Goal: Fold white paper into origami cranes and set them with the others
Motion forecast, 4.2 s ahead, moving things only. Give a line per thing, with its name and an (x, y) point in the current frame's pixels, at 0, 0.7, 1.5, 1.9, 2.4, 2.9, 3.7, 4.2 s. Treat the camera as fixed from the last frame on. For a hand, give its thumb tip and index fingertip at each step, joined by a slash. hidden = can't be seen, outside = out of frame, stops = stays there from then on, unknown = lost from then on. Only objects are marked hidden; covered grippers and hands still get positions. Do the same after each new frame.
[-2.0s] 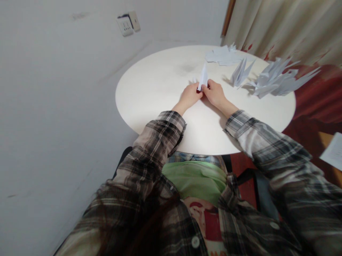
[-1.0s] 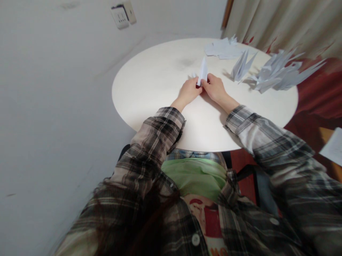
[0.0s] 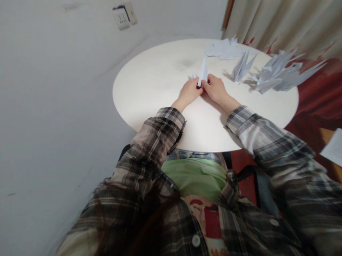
partly folded white paper crane: (203, 73) (203, 73) (203, 73) (203, 73) (205, 70) (200, 74) (194, 79) (195, 75)
left hand: (201, 90)/(204, 86) (201, 90)/(204, 86) (201, 90)/(205, 86) (201, 90)/(205, 86) (206, 82)/(206, 85) unknown
right hand: (201, 80)/(202, 85) (200, 79)/(202, 84) (200, 78)/(201, 84) (200, 78)/(201, 84) (202, 74)/(204, 79) (198, 78)/(204, 76) (193, 90)/(198, 85) (194, 81)/(197, 79)

